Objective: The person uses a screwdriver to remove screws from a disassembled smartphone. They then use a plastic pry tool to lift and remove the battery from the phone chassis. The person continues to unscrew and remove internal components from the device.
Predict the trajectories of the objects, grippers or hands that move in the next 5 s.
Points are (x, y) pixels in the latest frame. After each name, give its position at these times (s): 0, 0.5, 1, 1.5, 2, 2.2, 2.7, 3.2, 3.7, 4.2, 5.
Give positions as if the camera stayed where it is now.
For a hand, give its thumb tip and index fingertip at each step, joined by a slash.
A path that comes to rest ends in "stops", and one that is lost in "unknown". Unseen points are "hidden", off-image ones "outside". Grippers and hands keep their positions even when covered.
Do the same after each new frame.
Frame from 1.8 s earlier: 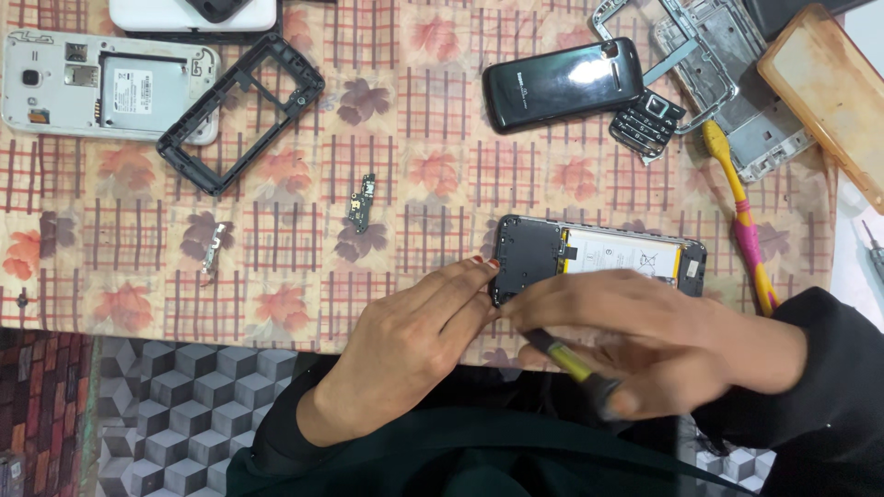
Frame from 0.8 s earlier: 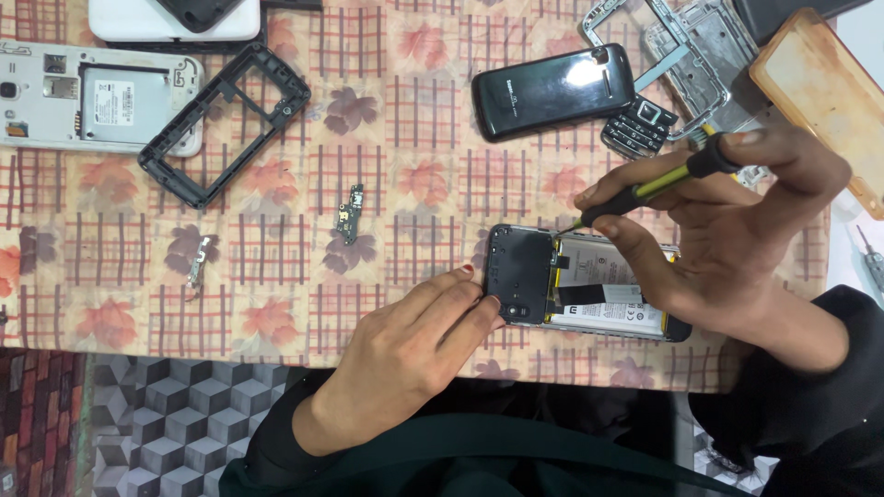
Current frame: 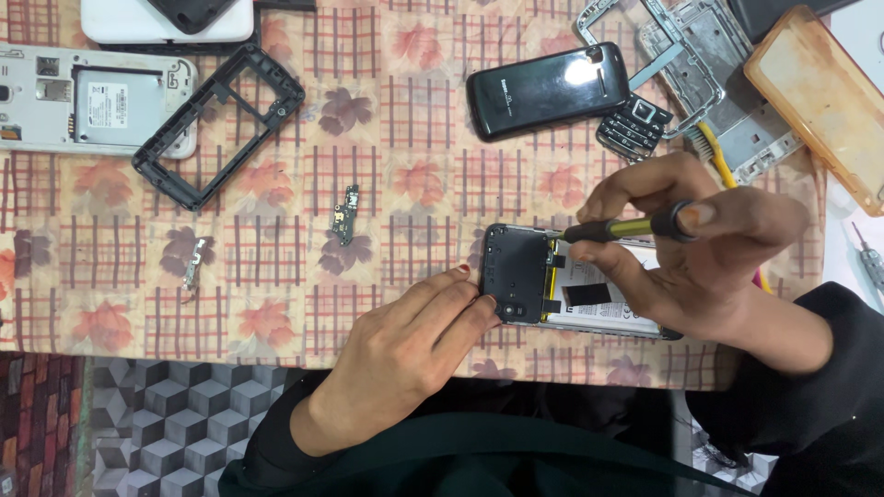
yellow and black precision screwdriver: (624, 228) (644, 219) (629, 232) (629, 229) (636, 226) (664, 253) (624, 266) (650, 213) (665, 216) (654, 182) (623, 302)
right hand: (585, 233)/(673, 194) (639, 243)/(699, 213) (610, 249)/(694, 213) (614, 246)/(715, 210) (642, 232)/(703, 202) (641, 254)/(732, 234) (616, 276)/(699, 247) (644, 222)/(715, 196) (655, 223)/(738, 192) (640, 199)/(703, 177) (605, 318)/(680, 299)

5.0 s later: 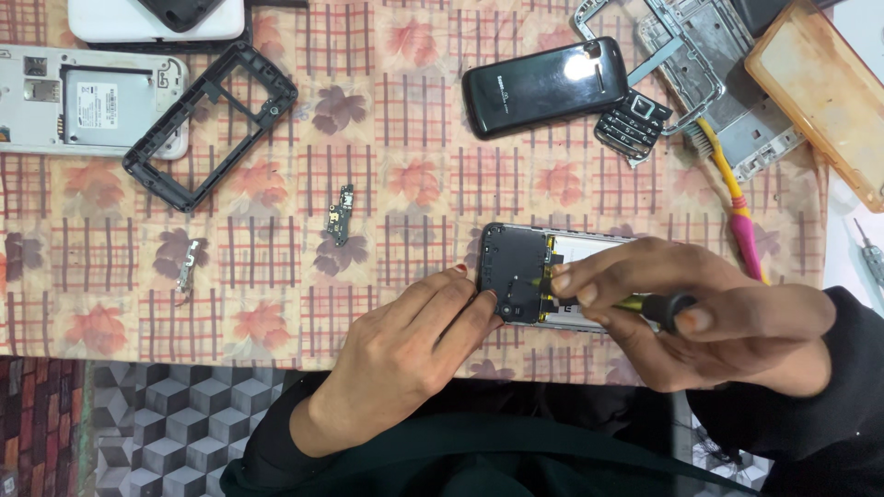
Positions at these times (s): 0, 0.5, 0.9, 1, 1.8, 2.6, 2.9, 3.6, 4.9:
yellow and black precision screwdriver: (622, 300) (670, 245) (657, 232) (651, 244) (602, 282) (670, 165) (675, 137) (679, 167) (606, 295)
right hand: (604, 316)/(680, 297) (645, 263)/(691, 228) (627, 243)/(739, 231) (626, 259)/(744, 236) (594, 307)/(665, 257) (625, 185)/(744, 132) (635, 157)/(745, 133) (625, 181)/(785, 135) (575, 315)/(661, 257)

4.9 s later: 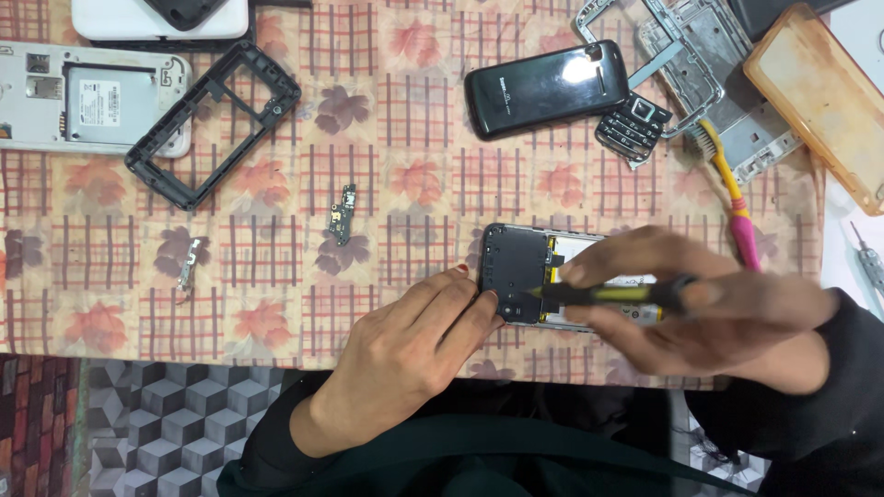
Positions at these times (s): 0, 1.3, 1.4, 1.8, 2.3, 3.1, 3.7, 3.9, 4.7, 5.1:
yellow and black precision screwdriver: (612, 294) (601, 295) (606, 308) (603, 296) (601, 292) (598, 312) (667, 221) (658, 195) (599, 337) (582, 339)
left hand: (489, 322)/(485, 294) (485, 317)/(484, 295) (485, 318)/(484, 294) (486, 320)/(485, 295) (488, 321)/(484, 297) (486, 322)/(485, 295) (488, 321)/(483, 298) (486, 319)/(482, 299) (460, 314)/(478, 284) (461, 314)/(479, 284)
right hand: (579, 314)/(667, 256) (575, 326)/(667, 284) (572, 338)/(676, 291) (578, 326)/(669, 291) (569, 318)/(666, 288) (570, 333)/(656, 306) (622, 229)/(767, 221) (621, 206)/(721, 192) (607, 359)/(620, 319) (586, 360)/(562, 326)

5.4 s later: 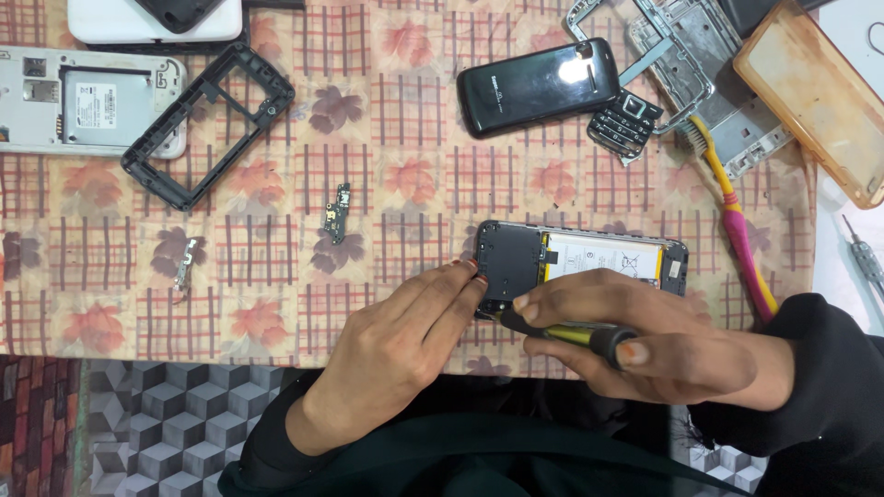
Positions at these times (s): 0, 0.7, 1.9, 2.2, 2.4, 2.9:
yellow and black precision screwdriver: (564, 333) (533, 319) (535, 362) (545, 372) (563, 333) (572, 312)
left hand: (458, 307)/(472, 279) (460, 306)/(469, 286) (464, 328)/(468, 287) (467, 321)/(468, 282) (471, 319)/(470, 284) (467, 311)/(468, 283)
right hand: (549, 362)/(598, 338) (538, 351)/(568, 351) (557, 407)/(561, 391) (552, 409)/(580, 419) (557, 364)/(616, 365) (553, 330)/(529, 339)

